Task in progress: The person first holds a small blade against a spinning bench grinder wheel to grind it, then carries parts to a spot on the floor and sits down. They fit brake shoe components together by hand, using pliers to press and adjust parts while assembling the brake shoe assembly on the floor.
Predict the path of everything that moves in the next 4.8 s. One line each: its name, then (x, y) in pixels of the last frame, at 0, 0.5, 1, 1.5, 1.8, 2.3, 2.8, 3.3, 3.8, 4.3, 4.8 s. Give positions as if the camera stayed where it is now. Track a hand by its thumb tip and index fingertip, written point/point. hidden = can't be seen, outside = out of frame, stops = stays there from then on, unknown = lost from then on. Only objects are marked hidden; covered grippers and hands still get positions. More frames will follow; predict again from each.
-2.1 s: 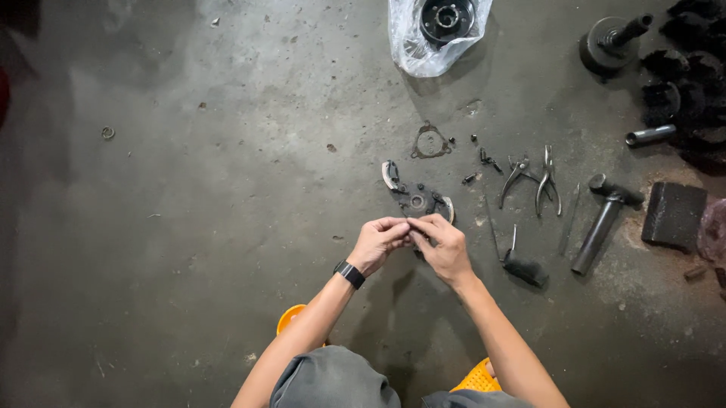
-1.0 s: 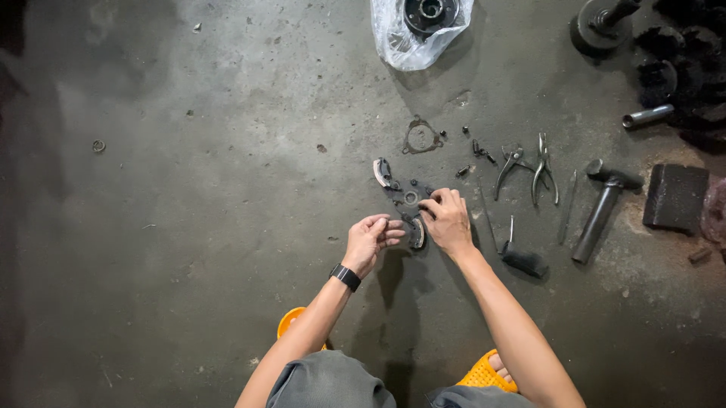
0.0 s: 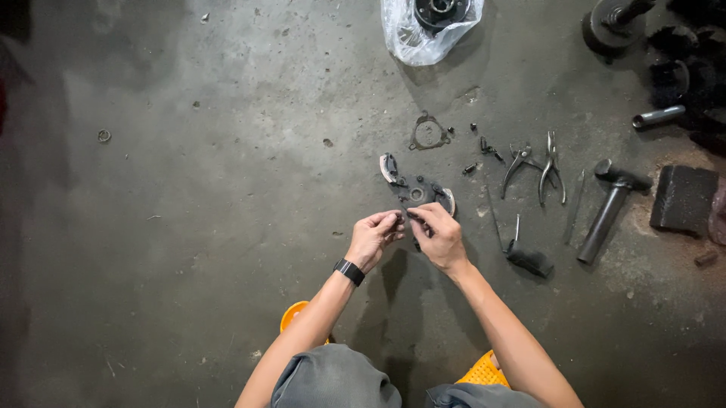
round three-shoe brake assembly: (416, 197) (416, 197) (416, 197) (417, 192) (414, 202) (410, 209) (409, 210) (410, 207) (413, 206) (408, 204) (424, 217)
left hand: (391, 216)/(399, 213) (390, 215)/(400, 216) (391, 221)/(395, 222) (381, 219)/(388, 221) (373, 214)/(377, 212) (391, 185)/(393, 172) (389, 200)/(397, 175) (392, 237)/(393, 183) (367, 229)/(371, 192) (383, 230)/(370, 192) (428, 271)/(424, 170)
right hand: (415, 221)/(413, 209) (403, 223)/(404, 208) (413, 209)/(415, 201) (401, 205)/(403, 198) (400, 219)/(401, 214) (440, 235)/(448, 225) (407, 244)/(397, 243) (437, 216)/(440, 219) (395, 239)/(400, 182) (395, 225)/(417, 176) (422, 259)/(435, 176)

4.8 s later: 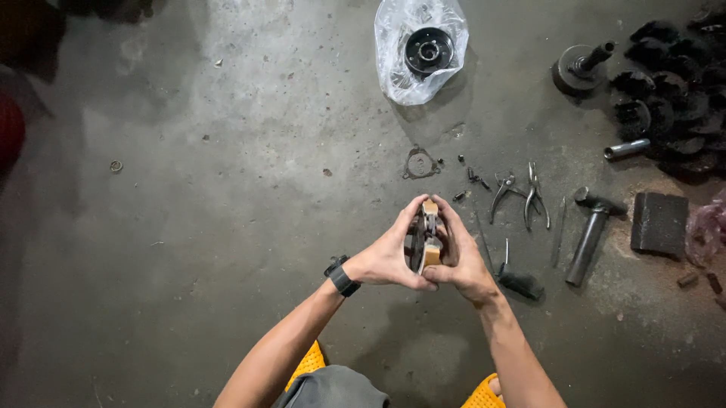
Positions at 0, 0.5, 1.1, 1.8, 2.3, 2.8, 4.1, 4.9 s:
round three-shoe brake assembly: (425, 236) (428, 257) (430, 242) (439, 263) (433, 244) (410, 227) (416, 218) (418, 220)
small black spring: (459, 196) (459, 196) (459, 196) (459, 196) (459, 196) (459, 196) (420, 244) hidden
left hand: (430, 287)/(424, 192) (433, 294)/(431, 210) (433, 292)/(425, 200) (433, 301)/(451, 233) (438, 289)/(438, 206) (398, 262)/(384, 213) (412, 254)/(413, 246) (412, 239)/(414, 230)
right hand: (425, 274)/(434, 198) (457, 268)/(432, 209) (430, 284)/(436, 207) (475, 239)/(438, 232) (434, 275)/(439, 206) (388, 244)/(412, 200) (431, 248)/(429, 241) (450, 248)/(449, 229)

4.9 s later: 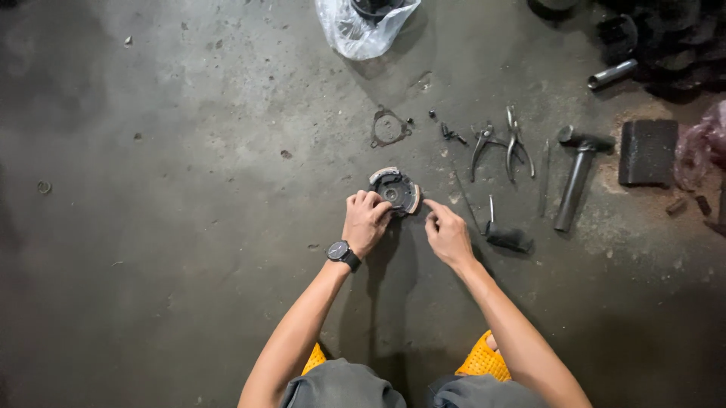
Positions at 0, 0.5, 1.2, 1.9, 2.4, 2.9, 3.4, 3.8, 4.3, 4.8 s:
slip-joint pliers: (483, 142) (483, 142) (484, 142) (577, 219) (415, 196) (413, 202) (414, 201) (421, 196) stops
left hand: (389, 215)/(390, 206) (376, 211)/(374, 190) (409, 214)/(372, 171) stops
right hand: (430, 218)/(427, 199) (478, 191)/(480, 185) (477, 151)/(488, 155) (590, 205)/(569, 193) (417, 200)/(427, 203) (416, 200)/(428, 206) (414, 200)/(427, 205) (418, 200)/(430, 205) stops

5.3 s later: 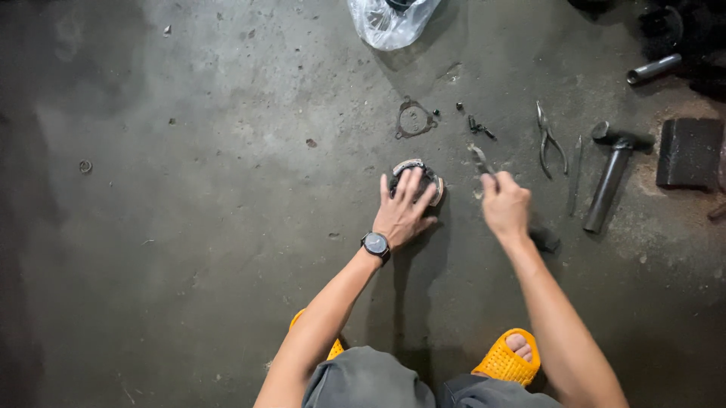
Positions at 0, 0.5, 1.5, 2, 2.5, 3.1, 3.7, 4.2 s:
round three-shoe brake assembly: (416, 185) (417, 184) (409, 181) (408, 183) (409, 182) (400, 202) (411, 182) (412, 186)
slip-joint pliers: (485, 167) (492, 175) stops
small black spring: (489, 134) (489, 134) (433, 188) (420, 212) hidden hidden hidden hidden
small black spring: (472, 124) (472, 124) (472, 124) (472, 124) (472, 124) (472, 124) (440, 166) (420, 214)
left hand: (433, 219)/(422, 177) (428, 205)/(414, 175) (410, 200)/(405, 181) (418, 219)/(417, 213) (416, 199)/(413, 197) (417, 217)/(385, 176) (404, 206)/(402, 181) (415, 226)/(415, 216)
right hand: (485, 175)/(492, 188) (487, 188)/(497, 175) (446, 188)/(447, 181) (430, 216)/(428, 208) (440, 192)/(441, 182) (439, 196)/(442, 179) (442, 167)/(441, 163) (428, 215)/(425, 209)

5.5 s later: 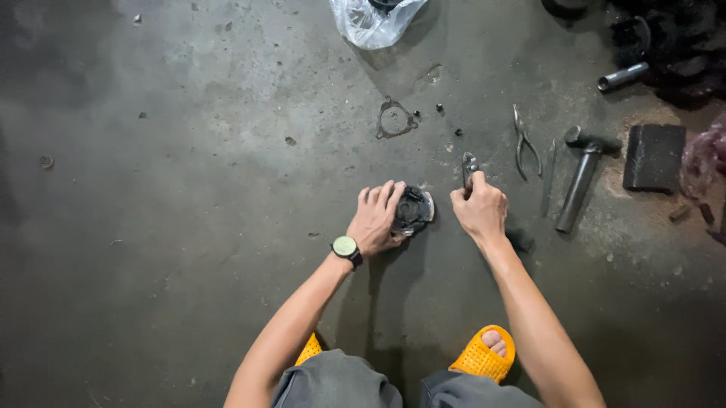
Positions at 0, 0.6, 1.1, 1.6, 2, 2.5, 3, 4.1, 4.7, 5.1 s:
thin metal hook rod: (465, 181) (433, 209) (418, 229) (414, 224) (424, 222) (437, 219) (451, 216) (423, 223) (417, 228) (430, 226)
left hand: (402, 237)/(398, 182) (380, 220)/(371, 197) (399, 214)/(392, 190) (397, 208)/(390, 191) (391, 201)/(389, 195) (398, 206)/(389, 192) (418, 230)/(397, 192) (404, 215)/(398, 190) (404, 215)/(398, 191) (403, 210)/(394, 197)
right hand: (460, 189)/(467, 186) (420, 209)/(422, 204) (414, 222)/(416, 218) (413, 216)/(411, 216) (401, 215)/(405, 215) (430, 197)/(435, 196) (447, 214)/(452, 211) (419, 218)/(421, 217) (415, 223)/(417, 225) (420, 210)/(421, 212)

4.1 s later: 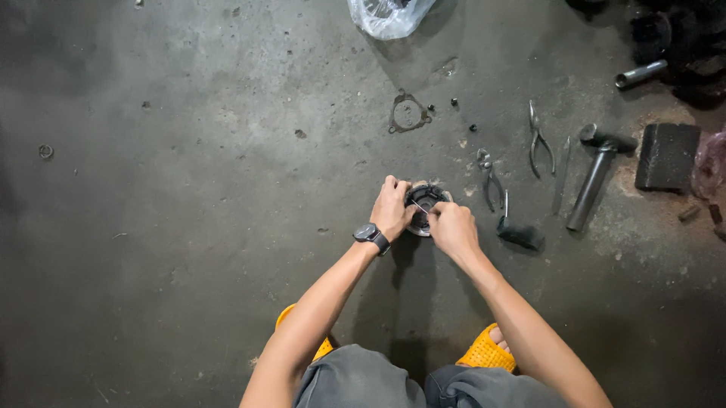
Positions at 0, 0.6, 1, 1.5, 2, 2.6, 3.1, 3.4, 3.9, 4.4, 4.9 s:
round three-shoe brake assembly: (425, 209) (428, 207) (424, 207) (423, 214) (421, 203) (422, 211) (426, 209) (427, 208) (422, 215) (412, 200) (412, 197)
slip-joint pliers: (490, 176) (490, 176) (490, 176) (490, 176) (490, 176) (490, 176) (490, 176) (490, 176) (490, 176) (490, 176) (496, 159)
thin metal hook rod: (434, 218) (428, 224) (441, 221) (458, 217) (476, 213) (439, 209) (428, 224) (427, 224) (480, 209) (537, 192) (551, 203)
left hand: (415, 209)/(409, 184) (415, 209)/(409, 184) (414, 204)/(406, 191) (413, 203)/(407, 191) (432, 218)/(409, 186) (408, 215)/(395, 191) (412, 210)/(406, 188) (411, 207)/(406, 190) (411, 198)/(404, 191) (401, 184)/(395, 174) (418, 214)/(386, 171)
right hand: (431, 213)/(432, 211) (426, 217)/(428, 219) (432, 205)/(432, 207) (427, 195)/(430, 192) (471, 212)/(473, 207) (434, 208)/(434, 203) (425, 218)/(425, 217) (424, 218)/(425, 218) (411, 203)/(414, 201) (528, 189)/(531, 188) (492, 163)/(500, 159)

